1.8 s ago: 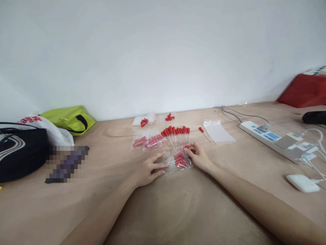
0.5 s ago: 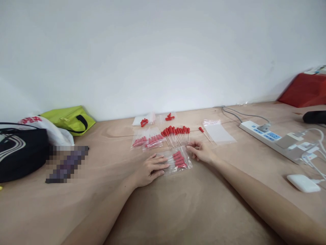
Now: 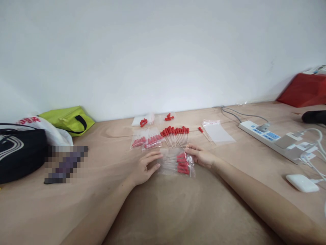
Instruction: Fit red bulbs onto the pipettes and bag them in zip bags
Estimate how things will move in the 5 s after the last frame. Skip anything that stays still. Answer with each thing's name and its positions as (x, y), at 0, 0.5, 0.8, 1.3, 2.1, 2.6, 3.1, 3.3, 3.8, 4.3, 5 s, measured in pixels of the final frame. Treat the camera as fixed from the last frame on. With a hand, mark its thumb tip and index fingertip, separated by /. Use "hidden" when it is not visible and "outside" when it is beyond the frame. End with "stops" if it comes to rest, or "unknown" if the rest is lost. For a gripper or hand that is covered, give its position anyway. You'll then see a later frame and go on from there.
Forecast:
clear zip bag: (177, 163) (172, 157) (159, 159) (149, 136) (146, 138) stops
clear zip bag: (219, 133) (219, 133) (219, 133) (214, 129) (163, 163) (170, 161) stops
left hand: (159, 164)/(162, 158) (167, 164)/(160, 148) (161, 155)/(155, 149) (148, 137)/(145, 132) (166, 166)/(166, 153) (176, 169)/(172, 150) (178, 174)/(174, 154) (178, 175)/(174, 154) (176, 176)/(175, 152) stops
right hand: (184, 151)/(188, 152) (185, 147)/(188, 150) (184, 152)/(186, 153) (211, 135)/(214, 137) (182, 152)/(180, 149) (181, 154)/(181, 149) (181, 156)/(181, 151) (181, 158)/(182, 155) (183, 175)/(175, 163) (185, 168)/(179, 169) (184, 181)/(174, 168)

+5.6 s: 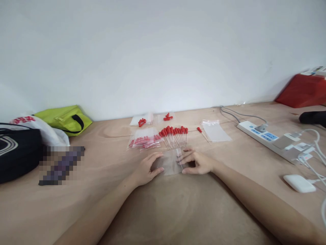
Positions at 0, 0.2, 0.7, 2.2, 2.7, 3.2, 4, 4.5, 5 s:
pipette with red bulb: (203, 133) (203, 133) hidden (188, 148) (174, 162) (175, 161) (177, 161) (175, 160) (173, 162)
pipette with red bulb: hidden hidden hidden hidden (186, 135) (187, 134) (196, 145) (181, 156) (174, 159)
right hand: (183, 172)/(179, 168) (191, 138)/(190, 139) (198, 132)/(200, 128) (196, 140)/(198, 141) (184, 162)/(184, 162) (187, 130)/(187, 130) (202, 137)/(203, 138) (185, 156)/(186, 154) (185, 151)/(183, 152)

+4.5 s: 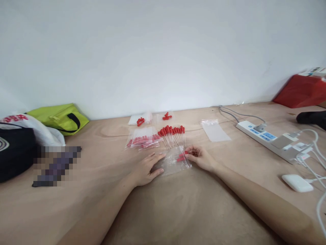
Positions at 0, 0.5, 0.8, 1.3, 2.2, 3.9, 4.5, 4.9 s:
pipette with red bulb: (181, 156) (174, 159) stops
pipette with red bulb: (184, 134) (184, 134) (184, 134) (183, 129) (197, 142) (173, 157) stops
pipette with red bulb: hidden hidden hidden hidden hidden (196, 138) (183, 147) (175, 154)
right hand: (184, 156)/(186, 154) (184, 151)/(183, 152) (185, 133)/(187, 131) (179, 128)/(181, 128) (200, 136)/(203, 135) (193, 137)/(200, 126) (187, 144)/(188, 143) (180, 150)/(178, 147)

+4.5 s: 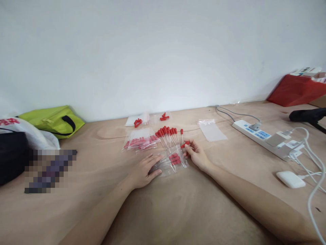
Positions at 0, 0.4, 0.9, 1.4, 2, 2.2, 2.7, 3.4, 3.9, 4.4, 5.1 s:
clear zip bag: (171, 161) (170, 161) (171, 161) (172, 161) (172, 162) (171, 162) (171, 163) (173, 164) (186, 150) (191, 135) (187, 134)
pipette with red bulb: (172, 163) (172, 164) (172, 165) (172, 166) (172, 166) (173, 166) (173, 166) (173, 170) hidden hidden hidden
pipette with red bulb: (181, 148) (173, 155) (170, 157) (170, 157) (170, 157) (170, 157) (170, 158) (172, 160) hidden hidden hidden
pipette with red bulb: (182, 135) (182, 135) (182, 135) (185, 134) (191, 143) (182, 148) (173, 155) (171, 158) hidden hidden hidden
left hand: (160, 171)/(163, 157) (160, 170)/(164, 157) (160, 170)/(165, 160) (160, 171)/(165, 159) (161, 171)/(165, 157) (160, 171)/(165, 157) (160, 171)/(164, 157) (161, 174)/(168, 165) (158, 170)/(162, 155) stops
right hand: (185, 145)/(186, 143) (178, 151)/(176, 148) (182, 145)/(181, 147) (184, 134)/(184, 131) (191, 140)/(196, 139) (184, 145)/(187, 145) (178, 152)/(175, 150) (177, 152)/(182, 154) (193, 138)/(194, 138) (198, 133)/(197, 131) (198, 135)/(201, 134)

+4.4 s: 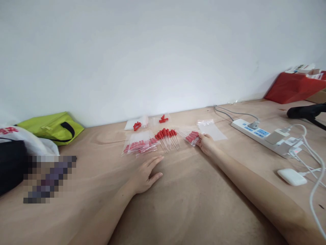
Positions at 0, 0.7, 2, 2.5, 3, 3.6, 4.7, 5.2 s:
clear zip bag: (212, 129) (212, 129) (163, 184) (170, 172) (169, 173) (168, 173) (170, 167) (171, 167)
pipette with red bulb: hidden hidden hidden hidden hidden hidden (177, 138) (173, 129)
left hand: (160, 173)/(163, 158) (161, 173)/(164, 160) (157, 180)/(160, 160) (174, 190)/(174, 169) unknown
right hand: (198, 134)/(196, 132) (198, 136)/(201, 135) (174, 168)/(176, 161) (177, 160)/(183, 165) (178, 172)/(182, 168) (184, 188)/(180, 180) (186, 166)/(185, 167) (169, 132)/(170, 129)

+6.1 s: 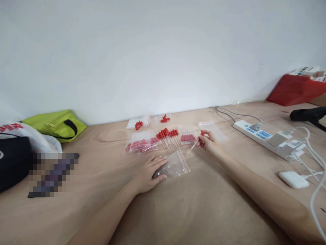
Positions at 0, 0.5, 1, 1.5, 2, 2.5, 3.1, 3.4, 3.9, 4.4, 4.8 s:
pipette with red bulb: (197, 141) (187, 153) (174, 164) (175, 163) (175, 165) (176, 166) stops
pipette with red bulb: hidden hidden (178, 137) (178, 137) (178, 131) (196, 135) (184, 154) (179, 160) (175, 163) stops
pipette with red bulb: hidden hidden hidden hidden hidden (176, 137) (176, 137) (176, 137) (176, 137) (175, 135) (192, 135)
left hand: (166, 176)/(168, 161) (166, 176)/(168, 159) (166, 173)/(168, 162) (161, 173)/(165, 163) (162, 173)/(159, 172) (162, 174)/(164, 164) (162, 177)/(164, 161) (162, 177)/(164, 162) (163, 177)/(167, 166) stops
right hand: (199, 135)/(201, 132) (190, 150)/(192, 150) (180, 164)/(180, 167) (186, 146)/(184, 148) (176, 132)/(176, 132) (200, 126)/(202, 122) (189, 149)/(193, 147) (183, 157)/(189, 155) (186, 149)/(185, 152) (174, 137)/(173, 136) (189, 133)/(192, 124)

